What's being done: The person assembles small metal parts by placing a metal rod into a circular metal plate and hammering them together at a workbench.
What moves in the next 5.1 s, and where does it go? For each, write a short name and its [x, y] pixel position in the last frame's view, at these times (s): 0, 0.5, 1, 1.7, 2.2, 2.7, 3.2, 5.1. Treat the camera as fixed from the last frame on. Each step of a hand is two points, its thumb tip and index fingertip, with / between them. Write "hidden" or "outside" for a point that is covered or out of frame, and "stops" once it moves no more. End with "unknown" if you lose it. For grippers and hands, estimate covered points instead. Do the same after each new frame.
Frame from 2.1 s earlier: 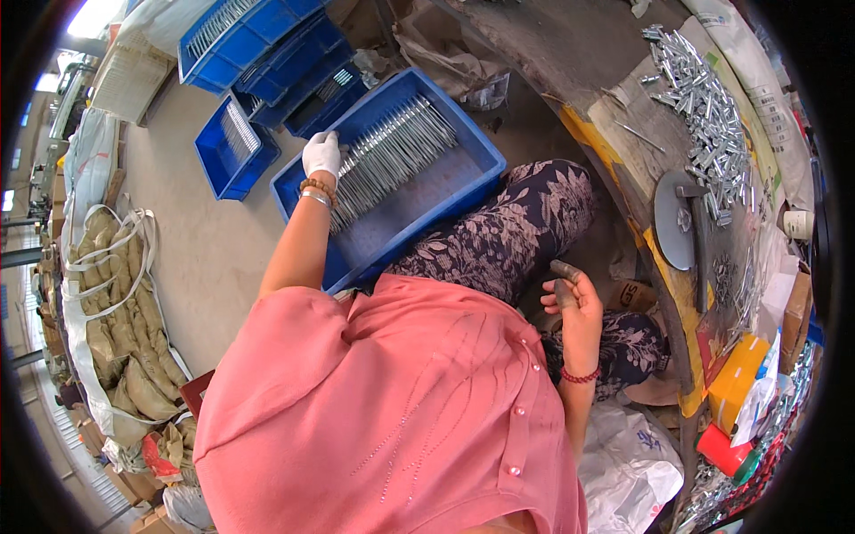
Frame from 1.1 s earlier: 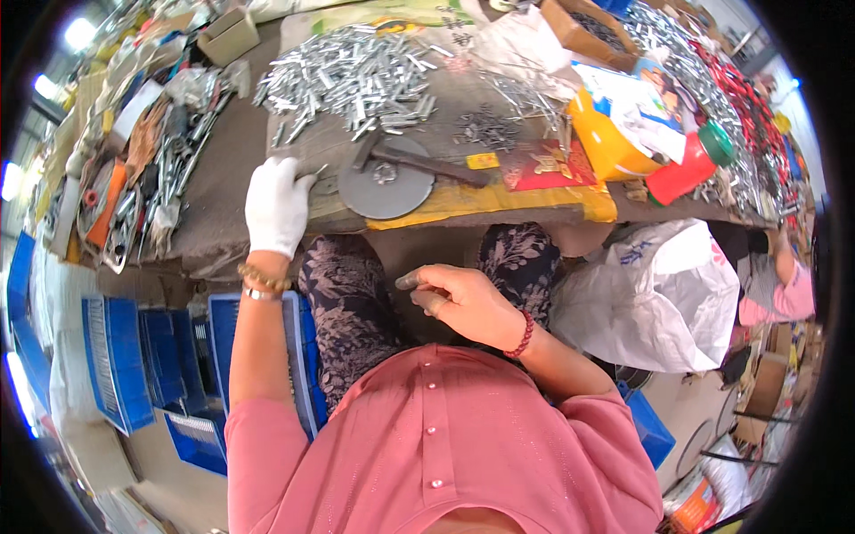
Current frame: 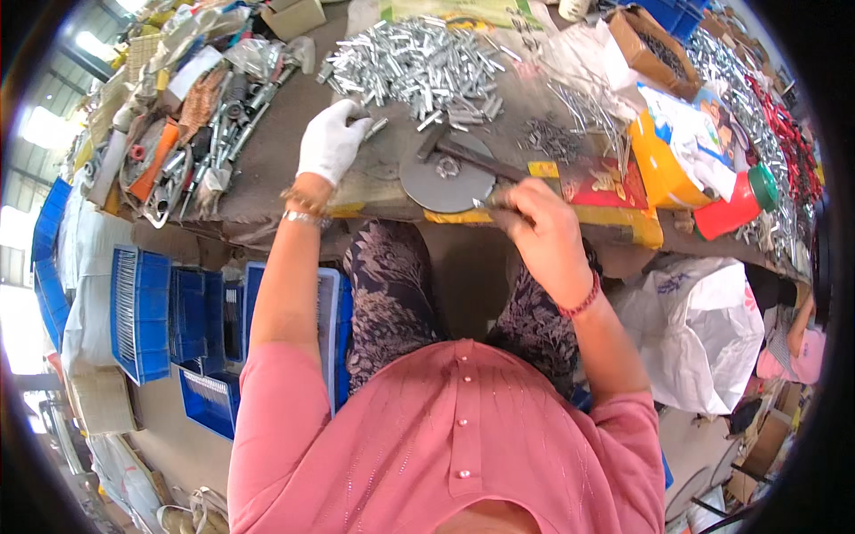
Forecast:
thin metal rod: [486, 206] [472, 196] [463, 191] [460, 193] [454, 191] [477, 191] [464, 192] [473, 189]
short silver metal sleeve: [375, 128] [387, 147] [429, 189] [436, 194] stops
left hand: [372, 126]/[362, 120] [387, 154]/[379, 134] [427, 198]/[430, 185] [428, 199]/[426, 191] [430, 198]/[427, 190] [429, 201]/[429, 192] [428, 199]/[430, 188] [434, 195]/[430, 190]
right hand: [501, 214]/[502, 204] [489, 199]/[486, 193] [486, 194]/[481, 191] [474, 193]/[476, 191] [469, 190]/[465, 186] [501, 130]/[501, 121] [475, 161]/[468, 149] [497, 167]/[491, 143]

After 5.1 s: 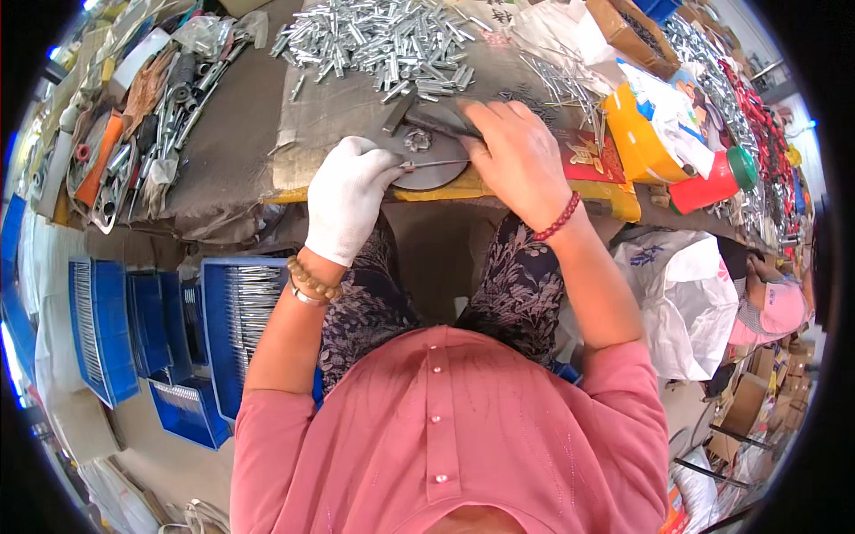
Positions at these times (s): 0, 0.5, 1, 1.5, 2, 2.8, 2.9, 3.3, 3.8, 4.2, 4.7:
dark-handled hammer: [444, 124] [480, 118] [442, 171] [444, 153] [443, 135] stops
thin metal rod: [441, 163] [445, 163] [429, 171] [429, 160] [426, 177] [408, 221] [396, 231] [300, 300] [266, 354] hidden hidden
short silver metal sleeve: [405, 167] [404, 167] [399, 171] [401, 159] [398, 177] [388, 185] [378, 194] [265, 275] [243, 350] hidden hidden
left hand: [398, 172]/[394, 166] [391, 173]/[393, 165] [391, 175]/[391, 165] [390, 167]/[389, 159] [393, 183]/[389, 177] [375, 207]/[363, 176] [374, 216]/[357, 185] [272, 286]/[255, 274] [249, 343]/[241, 346] [202, 300]/[197, 300] [293, 91]/[277, 90]
right hand: [467, 139]/[460, 114] [514, 185]/[516, 146] [500, 219]/[481, 192] [494, 205]/[476, 173] [463, 188]/[464, 178] [417, 250]/[419, 244] [409, 258]/[410, 249] [408, 273]/[396, 247] [412, 269]/[403, 252] [416, 277]/[401, 263] [432, 278]/[423, 259]

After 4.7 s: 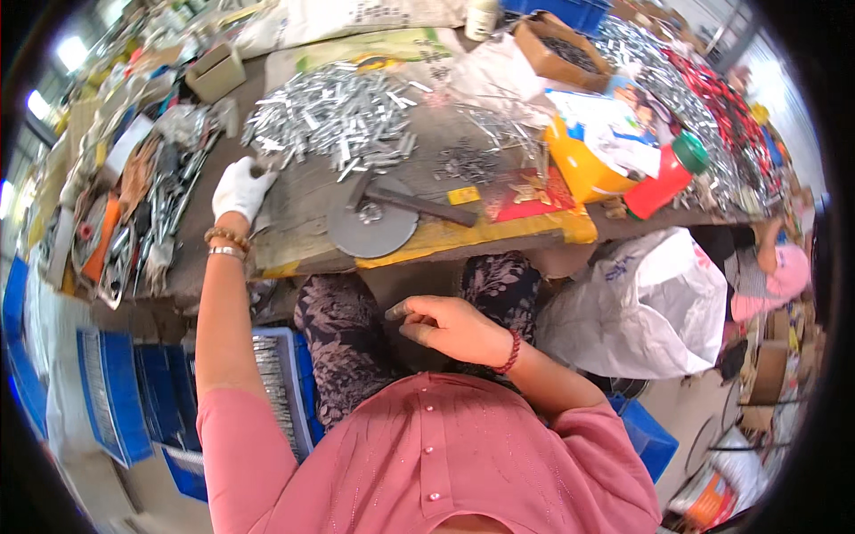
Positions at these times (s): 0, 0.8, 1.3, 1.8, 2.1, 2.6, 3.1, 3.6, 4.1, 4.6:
thin metal rod: hidden [465, 117] [387, 237] [382, 237] [380, 239] [400, 235] [402, 235] [403, 234] [390, 236] [385, 236]
short silver metal sleeve: [271, 166] [356, 240] [363, 240] [362, 239] [363, 242] [365, 243] [366, 244] stops
left hand: [271, 172]/[258, 171] [357, 244]/[347, 236] [358, 247]/[354, 238] stops
right hand: [407, 330]/[398, 314] [475, 121]/[476, 116] [410, 239]/[410, 235] [406, 239]/[402, 232] [400, 239]/[394, 232] [459, 177]/[457, 168] [458, 181]/[454, 173] [454, 184]/[448, 175] [385, 227]/[378, 209] [383, 234]/[375, 221]

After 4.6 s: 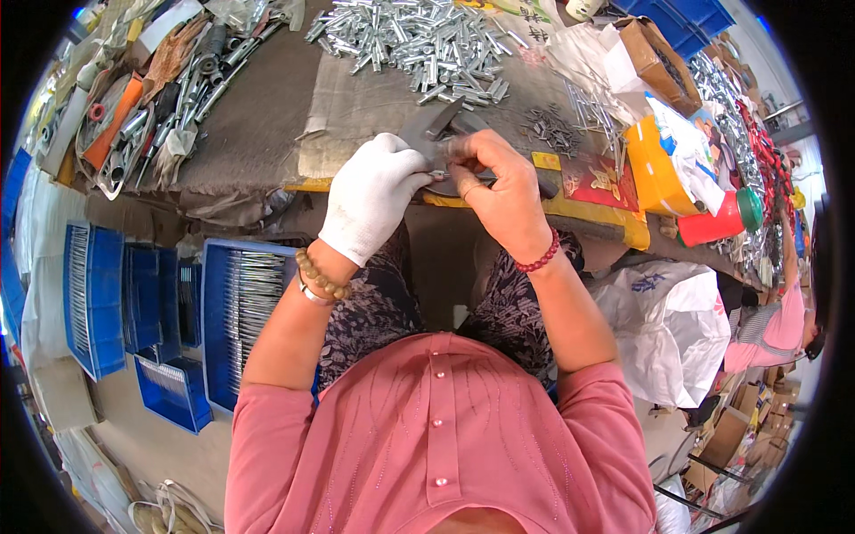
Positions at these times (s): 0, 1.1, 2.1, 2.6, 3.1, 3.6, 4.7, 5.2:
dark-handled hammer: [461, 125] [461, 125] [496, 173] [484, 169] [481, 170] [486, 145] [506, 156] [506, 156]
thin metal rod: [452, 175] hidden [463, 176] [462, 176] [456, 177] [463, 175] [387, 258] [263, 349]
short silver metal sleeve: [436, 175] [430, 170] [430, 172] [432, 170] [427, 174] [431, 172] [357, 203] [240, 341]
left hand: [421, 178]/[419, 168] [420, 178]/[422, 166] [417, 177]/[420, 168] [420, 176]/[420, 167] [411, 178]/[410, 171] [415, 178]/[421, 170] [362, 226]/[338, 193] [247, 339]/[235, 338]
right hand: [455, 172]/[452, 155] [452, 172]/[435, 143] [532, 215]/[520, 179] [525, 211]/[506, 173] [516, 214]/[499, 181] [505, 190]/[501, 170] [422, 276]/[415, 246] [422, 281]/[411, 259]

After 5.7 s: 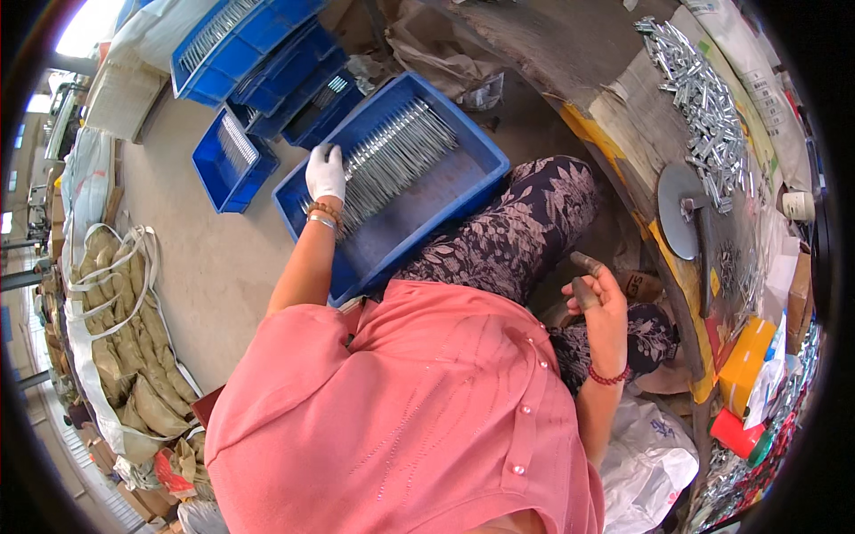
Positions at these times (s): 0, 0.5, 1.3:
left hand: [339, 145]/[333, 145] [597, 86]/[597, 70] [641, 114]/[646, 99]
right hand: [577, 282]/[575, 259] [565, 285]/[566, 263] [728, 307]/[733, 299]

